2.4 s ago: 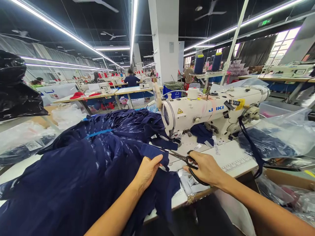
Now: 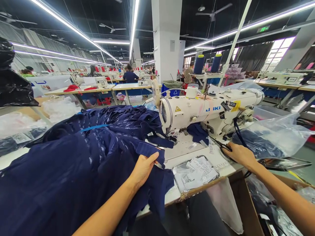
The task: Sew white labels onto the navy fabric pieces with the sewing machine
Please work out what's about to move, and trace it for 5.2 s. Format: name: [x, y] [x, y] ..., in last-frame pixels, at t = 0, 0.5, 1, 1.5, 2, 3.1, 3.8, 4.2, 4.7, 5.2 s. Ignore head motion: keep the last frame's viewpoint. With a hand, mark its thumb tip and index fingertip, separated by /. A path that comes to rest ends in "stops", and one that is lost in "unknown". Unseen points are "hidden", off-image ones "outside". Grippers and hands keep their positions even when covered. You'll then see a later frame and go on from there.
navy fabric piece: [149, 151] [148, 150] [137, 150] [143, 151] [156, 150] [170, 151] stops
left hand: [161, 153]/[158, 154] [159, 151]/[155, 157] [147, 146]/[147, 143] [157, 152]/[161, 154] [177, 155]/[176, 156] [165, 153]/[169, 153] [170, 157]/[172, 146] [171, 157]/[172, 145] stops
right hand: [223, 148]/[227, 151] [203, 146]/[198, 144] [143, 132]/[145, 132] [155, 142]/[150, 144] [186, 158]/[176, 149] [177, 148]/[173, 148] [178, 148]/[173, 146] [179, 148]/[172, 145] [177, 145]/[171, 142] [177, 144]/[171, 143]

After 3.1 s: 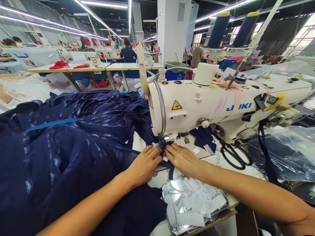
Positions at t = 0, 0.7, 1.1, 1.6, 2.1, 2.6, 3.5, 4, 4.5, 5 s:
left hand: [155, 163]/[161, 162] [162, 169]/[166, 152] [162, 169]/[166, 152] [162, 165]/[165, 151] [162, 165]/[165, 150] [164, 164]/[164, 149] [156, 150]/[157, 142] [155, 146]/[154, 136] [150, 146]/[148, 138] [155, 163]/[157, 150]
right hand: [173, 156]/[167, 154] [174, 155]/[167, 151] [175, 155]/[166, 149] [172, 151]/[166, 146] [173, 150]/[165, 147] [174, 147]/[165, 144] stops

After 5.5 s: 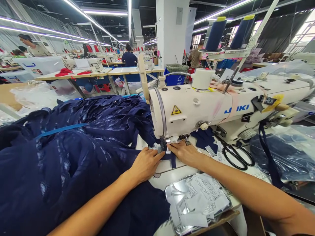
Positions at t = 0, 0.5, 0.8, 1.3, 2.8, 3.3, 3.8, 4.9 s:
left hand: [159, 160]/[165, 153] [161, 160]/[167, 153] [161, 161]/[167, 152] [163, 164]/[168, 152] [163, 160]/[166, 152] [164, 159]/[167, 150] [164, 159]/[166, 150] [171, 163]/[173, 151]

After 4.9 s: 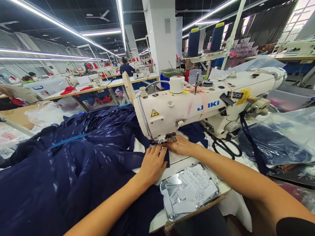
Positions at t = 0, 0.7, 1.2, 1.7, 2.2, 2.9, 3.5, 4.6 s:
navy fabric piece: [163, 153] [157, 152] [136, 139] [136, 150] [132, 152] [130, 153] [131, 152] [140, 153]
left hand: [165, 161]/[166, 150] [148, 151]/[153, 151] [129, 144]/[134, 142] [137, 153]/[138, 152] [135, 159]/[135, 154] [133, 160]/[133, 155] [133, 160]/[134, 154] [145, 163]/[146, 161]
right hand: [166, 147]/[164, 146] [165, 157]/[164, 156] [167, 149]/[165, 150] [167, 150]/[166, 154] [147, 160]/[142, 154] [140, 158]/[139, 153] [141, 160]/[140, 163] [146, 159]/[156, 163]

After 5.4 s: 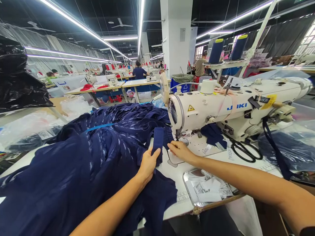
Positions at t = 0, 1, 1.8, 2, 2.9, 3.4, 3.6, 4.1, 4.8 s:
navy fabric piece: [159, 142] [148, 138] [151, 146] [152, 146] [160, 154] [163, 160] [163, 160] [154, 154] [155, 157]
left hand: [164, 148]/[163, 150] [156, 144]/[155, 143] [159, 145]/[161, 145] [160, 146]/[162, 145] [165, 153]/[164, 151] [166, 156]/[167, 160] [164, 156]/[165, 155] [149, 142]/[145, 138] [154, 146]/[154, 142]
right hand: [167, 145]/[173, 152] [160, 149]/[158, 146] [161, 145]/[161, 145] [162, 145]/[163, 147] [167, 151]/[166, 152] [168, 156]/[167, 158] [167, 154]/[167, 156] [167, 154]/[166, 153] [163, 153]/[165, 156]

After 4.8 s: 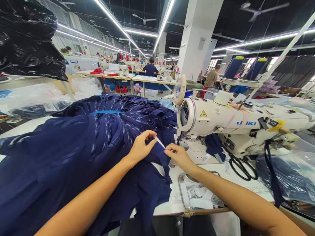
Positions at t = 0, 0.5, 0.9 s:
navy fabric piece: [157, 153] [163, 160] [162, 161]
left hand: [158, 141]/[159, 138] [164, 153]/[166, 154] [163, 155]/[164, 156]

